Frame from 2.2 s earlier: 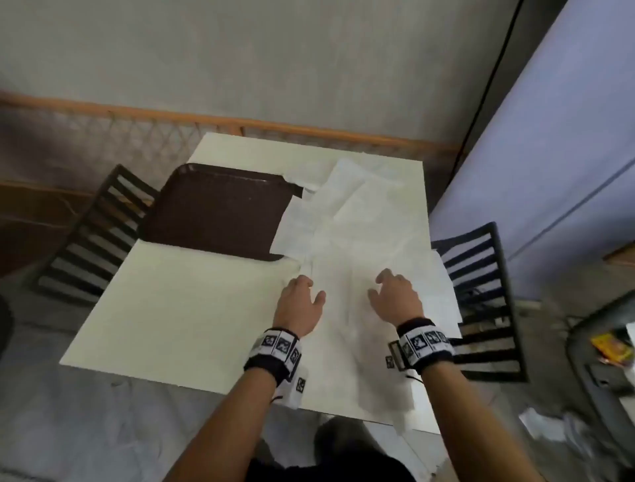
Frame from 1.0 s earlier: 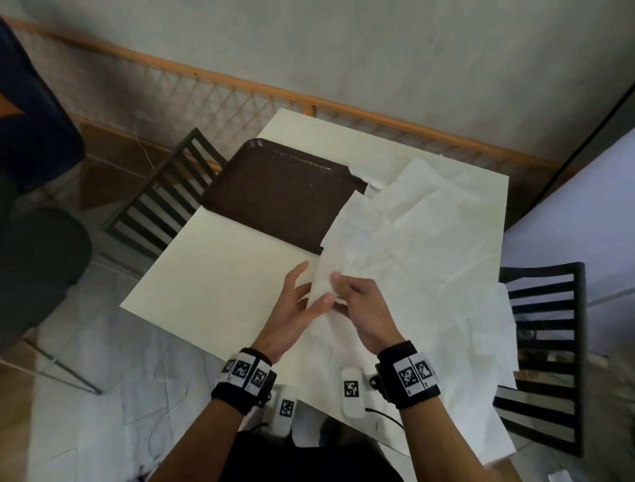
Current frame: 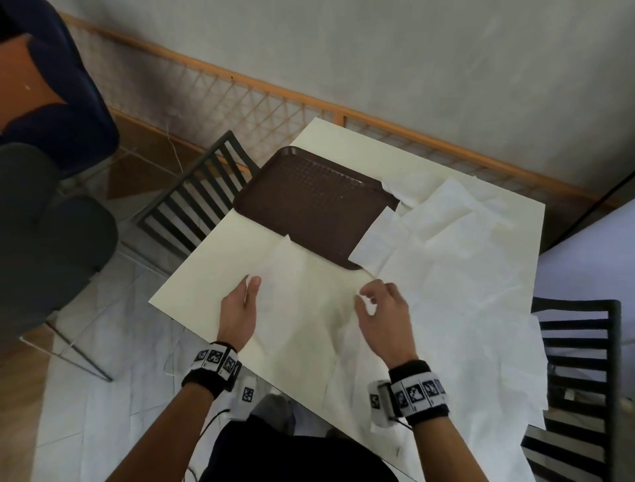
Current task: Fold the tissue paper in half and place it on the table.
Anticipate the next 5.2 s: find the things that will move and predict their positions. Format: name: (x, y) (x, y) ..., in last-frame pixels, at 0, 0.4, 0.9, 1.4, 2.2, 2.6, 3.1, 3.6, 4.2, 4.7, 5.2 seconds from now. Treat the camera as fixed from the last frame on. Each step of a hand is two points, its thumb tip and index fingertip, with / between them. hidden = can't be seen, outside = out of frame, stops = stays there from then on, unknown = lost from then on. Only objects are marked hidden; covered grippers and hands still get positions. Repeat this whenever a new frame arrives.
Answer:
white tissue sheet: (293, 293) (288, 293) (267, 284) (267, 284) hidden hidden hidden hidden hidden hidden hidden
white tissue sheet: hidden hidden hidden (403, 301) (344, 276) (293, 296) (266, 282) stops
white tissue sheet: hidden hidden hidden hidden hidden hidden hidden hidden (388, 335) (410, 315) (336, 303)
left hand: (256, 278)/(257, 280) (279, 332)/(275, 297) (248, 293)/(253, 281) (374, 300)/(366, 277) (322, 259)/(294, 226) (264, 290)/(259, 282) (237, 290)/(232, 295) (268, 309)/(259, 300) (384, 378)/(364, 340) (408, 313)/(408, 320) (309, 294)/(313, 287)
right hand: (359, 300)/(363, 296) (315, 263)/(315, 276) (383, 274)/(385, 269) (426, 286)/(430, 280) (386, 274)/(403, 244) (314, 289)/(319, 279) (279, 246)/(279, 236) (304, 259)/(308, 252) (410, 343)/(414, 341) (427, 297)/(429, 281) (355, 295)/(363, 287)

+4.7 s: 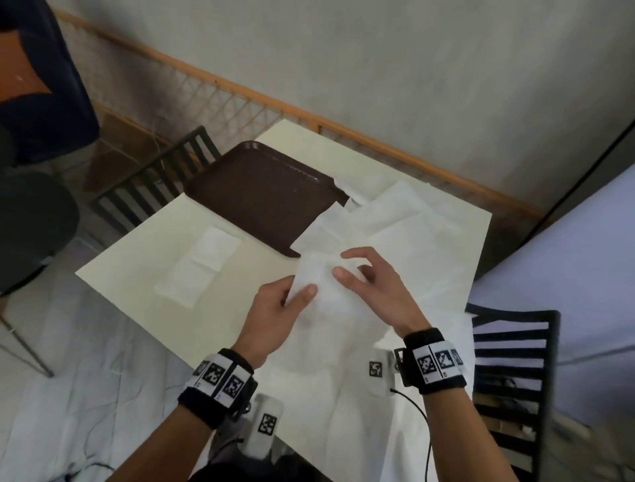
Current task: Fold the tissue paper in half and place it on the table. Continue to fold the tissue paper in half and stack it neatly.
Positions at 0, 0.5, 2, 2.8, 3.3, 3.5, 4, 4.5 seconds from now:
white tissue sheet: (327, 293) (262, 282) (195, 240) (200, 262) stops
white tissue sheet: hidden hidden hidden hidden (330, 318) (336, 320) (340, 322) (346, 302)
left hand: (314, 283)/(316, 292) (227, 265)/(232, 259) (193, 240)/(198, 221) (215, 281)/(216, 264) (318, 341)/(302, 317) (323, 343)/(311, 315) (320, 316)/(317, 318) (318, 271)/(316, 275)
right hand: (334, 269)/(343, 257) (276, 271)/(286, 265) (206, 210)/(215, 223) (229, 237)/(236, 227) (348, 335)/(376, 305) (350, 336)/(370, 317) (350, 337)/(373, 313) (372, 288)/(387, 281)

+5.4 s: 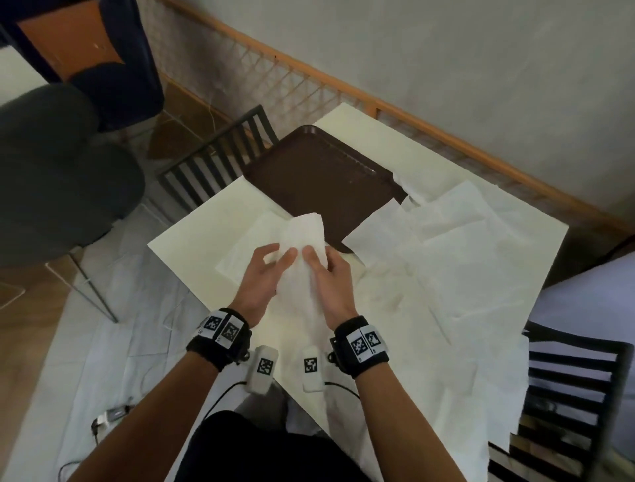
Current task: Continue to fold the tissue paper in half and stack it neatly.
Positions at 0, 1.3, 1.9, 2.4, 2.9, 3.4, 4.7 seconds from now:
white tissue sheet: (302, 260) (252, 258) (252, 258) (252, 258) (252, 258) hidden hidden
white tissue sheet: hidden (360, 322) (370, 346) (352, 306) (354, 285) (306, 251) (248, 247)
left hand: (293, 248)/(280, 244) (350, 344)/(336, 324) (361, 314)/(345, 317) (318, 270)/(314, 254) (332, 275)/(330, 248) (281, 241)/(277, 238) (332, 276)/(326, 266)
right hand: (308, 247)/(303, 251) (378, 327)/(382, 315) (392, 313)/(404, 298) (397, 298)/(407, 274) (383, 285)/(392, 262) (342, 242)/(348, 236) (345, 247)/(360, 259)

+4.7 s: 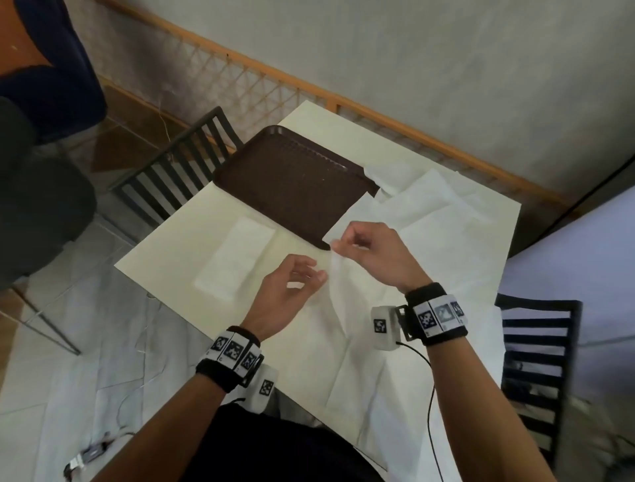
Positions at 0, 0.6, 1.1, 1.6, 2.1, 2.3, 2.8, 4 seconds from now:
white tissue sheet: (347, 288) (263, 258) (246, 232) (240, 245) (237, 260) (237, 260) (237, 260) hidden
white tissue sheet: hidden hidden hidden hidden (343, 325) (345, 337) (362, 323) (229, 243)
left hand: (323, 275)/(316, 266) (246, 260)/(261, 252) (211, 248)/(225, 239) (212, 265)/(219, 259) (322, 337)/(306, 321) (340, 363)/(315, 329) (339, 324)/(337, 315) (206, 259)/(213, 253)
right hand: (333, 245)/(348, 255) (277, 229)/(265, 245) (248, 219)/(250, 215) (259, 237)/(271, 223) (357, 326)/(369, 307) (361, 328)/(370, 323) (383, 271)/(395, 258) (249, 224)/(253, 214)

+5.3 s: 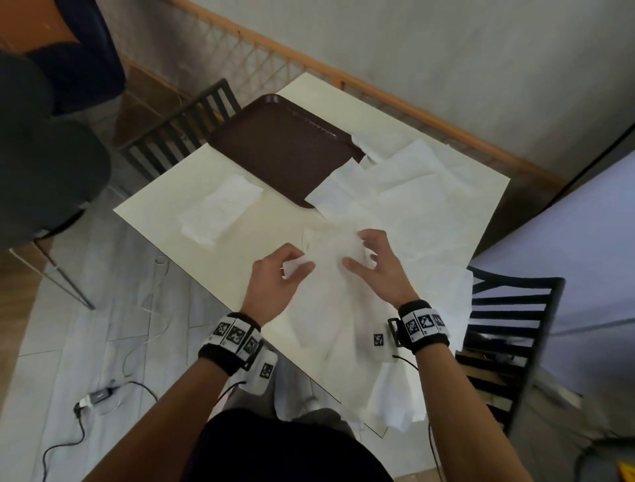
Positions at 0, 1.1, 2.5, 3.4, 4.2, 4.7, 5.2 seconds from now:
white tissue sheet: (325, 283) (223, 198) (220, 208) stops
white tissue sheet: hidden hidden hidden (360, 332) (346, 301) (343, 277) (352, 241)
left hand: (311, 263)/(303, 264) (220, 209)/(220, 205) (298, 294)/(299, 291) (334, 323)/(336, 307) (320, 278)/(323, 277) (333, 284)/(313, 247) (326, 217)/(315, 205)
right hand: (344, 258)/(359, 237) (231, 217)/(235, 202) (361, 265)/(363, 260) (384, 324)/(398, 316) (379, 279)/(381, 280) (367, 272)/(373, 272) (386, 230)/(406, 205)

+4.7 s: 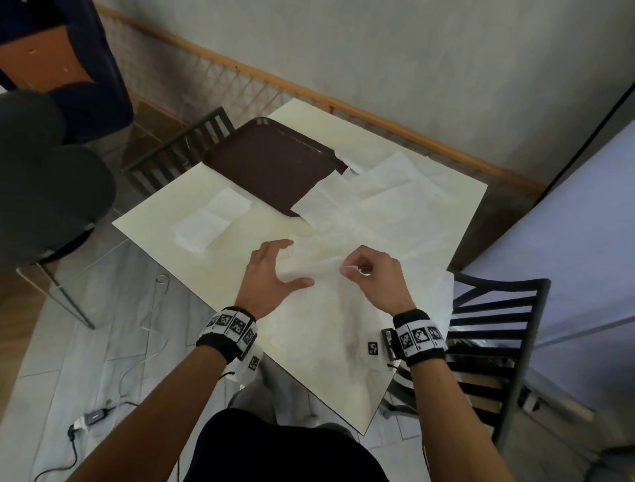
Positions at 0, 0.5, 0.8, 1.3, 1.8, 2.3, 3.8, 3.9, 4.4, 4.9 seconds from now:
white tissue sheet: (319, 273) (321, 234) (308, 249) (265, 228) (184, 191) (212, 212) (212, 210) (212, 210) (212, 210) hidden
white tissue sheet: hidden hidden hidden hidden hidden hidden (302, 254) (301, 254) (241, 221) (205, 201)
left hand: (311, 281)/(293, 247) (294, 212)/(286, 203) (291, 244)/(258, 194) (242, 224)/(238, 218) (148, 171)/(150, 172) (190, 224)/(190, 220) (295, 258)/(300, 239) (287, 255)/(290, 247) (198, 194)/(201, 198) (169, 212)/(178, 208)
right hand: (343, 269)/(348, 268) (351, 224)/(371, 202) (355, 227)/(371, 204) (287, 233)/(295, 212) (220, 175)/(226, 162) (236, 198)/(235, 193) (328, 266)/(335, 263) (322, 263)/(329, 259) (289, 200)/(294, 213) (234, 189)/(232, 181)

